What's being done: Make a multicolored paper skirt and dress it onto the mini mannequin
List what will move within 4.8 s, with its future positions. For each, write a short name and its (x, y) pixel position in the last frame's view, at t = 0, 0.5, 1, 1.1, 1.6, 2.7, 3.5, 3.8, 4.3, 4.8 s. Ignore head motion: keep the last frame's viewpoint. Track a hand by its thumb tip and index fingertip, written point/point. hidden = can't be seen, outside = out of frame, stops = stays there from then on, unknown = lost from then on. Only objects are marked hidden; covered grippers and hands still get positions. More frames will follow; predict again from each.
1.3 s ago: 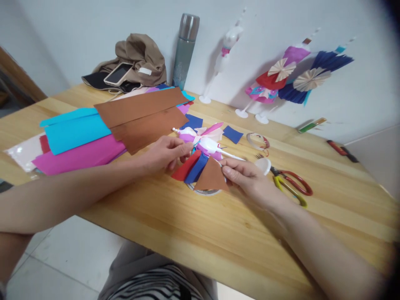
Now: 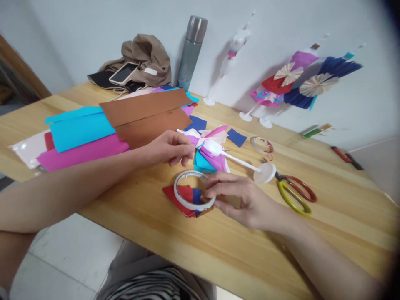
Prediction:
white tape roll with red, blue and brown paper panels: (193, 193) (208, 179) (217, 172) (216, 172) (217, 168) (217, 182) (210, 166) (213, 170) (212, 173) (212, 174)
left hand: (198, 152)/(190, 162) (193, 195)/(202, 199) (202, 176)/(206, 175) (203, 172)/(204, 175) (200, 167)/(193, 176) (200, 186)/(189, 177) (203, 169)/(190, 180) (206, 175)/(192, 186) (206, 174)/(194, 184) (207, 172)/(193, 182)
right hand: (213, 200)/(205, 205) (224, 182)/(215, 178) (233, 169)/(228, 167) (233, 169)/(229, 168) (232, 171)/(232, 175) (234, 186)/(232, 187) (238, 167)/(233, 163) (229, 174)/(227, 175) (231, 174)/(229, 184) (230, 173)/(228, 181)

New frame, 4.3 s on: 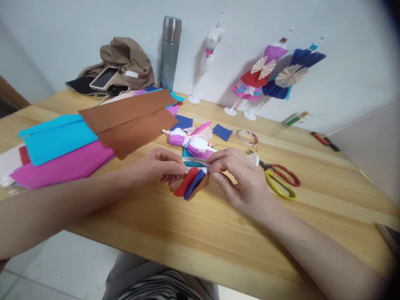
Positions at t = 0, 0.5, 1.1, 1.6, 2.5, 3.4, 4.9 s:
white tape roll with red, blue and brown paper panels: (194, 171) (194, 172) (198, 174) (195, 171) (190, 188) (181, 186) (175, 183)
left hand: (188, 172)/(178, 183) (189, 170)/(177, 181) (190, 173)/(179, 184) (187, 163)/(180, 175) (176, 192)/(175, 199) (160, 174)/(174, 187) (183, 143)/(183, 140)
right hand: (212, 170)/(211, 180) (211, 168)/(210, 177) (210, 174)/(196, 162) (207, 176)/(195, 154) (226, 181)/(205, 176) (216, 154)/(211, 150) (202, 157)/(203, 163)

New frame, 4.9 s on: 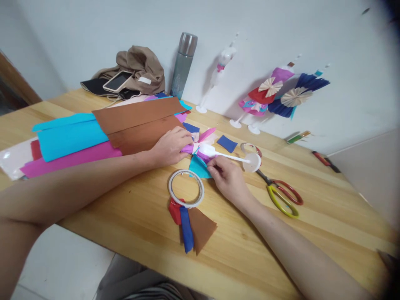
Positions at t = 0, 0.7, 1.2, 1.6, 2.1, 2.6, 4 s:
left hand: (190, 150)/(191, 147) (189, 150)/(191, 149) (188, 150)/(191, 148) (187, 149)/(191, 147) (191, 150)/(191, 150) (185, 159)/(189, 161) (192, 149)/(190, 149)
right hand: (209, 166)/(209, 172) (213, 168)/(207, 158) (212, 165)/(204, 155) (212, 167)/(202, 159) (214, 170)/(197, 161) (208, 166)/(203, 167) (212, 166)/(198, 157)

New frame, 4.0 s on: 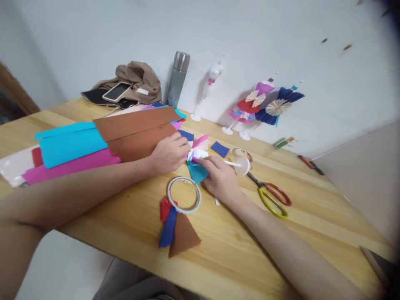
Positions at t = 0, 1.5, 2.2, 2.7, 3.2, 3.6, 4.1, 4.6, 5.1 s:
small turquoise paper panel: (198, 172) (205, 158) (204, 159) (205, 158) (209, 156) (212, 154) (217, 150) (220, 148) (217, 149)
right hand: (207, 171)/(193, 163) (198, 160)/(200, 163) (197, 163)/(198, 165) (196, 162)/(197, 162) (200, 159)/(202, 159) (203, 157)/(207, 157) (209, 154)/(212, 158) (214, 151)/(216, 155) (210, 152)/(210, 153)

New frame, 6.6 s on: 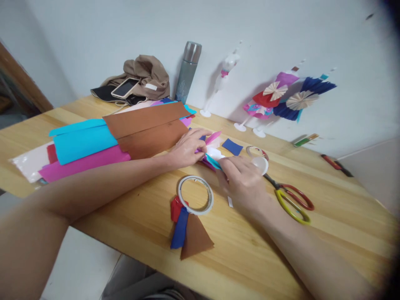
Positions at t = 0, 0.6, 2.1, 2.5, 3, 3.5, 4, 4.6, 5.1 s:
white tape roll with red, blue and brown paper panels: (195, 198) (195, 198) (195, 198) (195, 198) (195, 198) (195, 198) (197, 201) (227, 183) (247, 132)
small turquoise paper panel: (214, 163) (219, 171) (234, 182) (234, 185) (235, 180) (241, 170) (247, 189) (303, 211) outside
left hand: (204, 152)/(204, 156) (203, 153)/(204, 158) (202, 154)/(204, 158) (199, 156)/(206, 158) (194, 153)/(206, 154) (194, 154)/(202, 157) (193, 185)/(200, 186) (219, 188)/(217, 187) (260, 135)/(247, 135)
right hand: (220, 166)/(219, 176) (221, 162)/(221, 148) (217, 167)/(221, 169) (218, 170)/(218, 171) (219, 167)/(224, 169) (231, 153)/(234, 154) (232, 176)/(238, 175) (277, 191)/(279, 190) (378, 190)/(372, 200)

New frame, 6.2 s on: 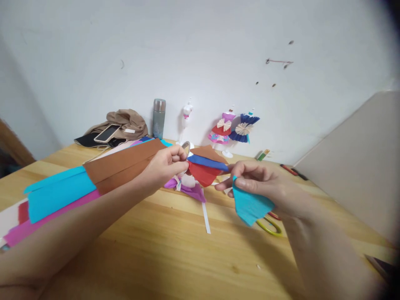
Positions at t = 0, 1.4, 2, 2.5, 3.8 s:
white tape roll with red, blue and brown paper panels: (194, 158) (205, 180) (204, 181) (205, 180) (203, 193)
small turquoise paper panel: (251, 205) (227, 202) (227, 204) (228, 204) (221, 216)
left hand: (190, 167)/(184, 163) (193, 186)/(198, 191) (196, 190)/(200, 199) (197, 190)/(196, 193) (197, 195)/(194, 192)
right hand: (235, 183)/(238, 183) (211, 185)/(225, 184) (209, 188)/(228, 186) (212, 188)/(227, 184) (214, 180)/(220, 196)

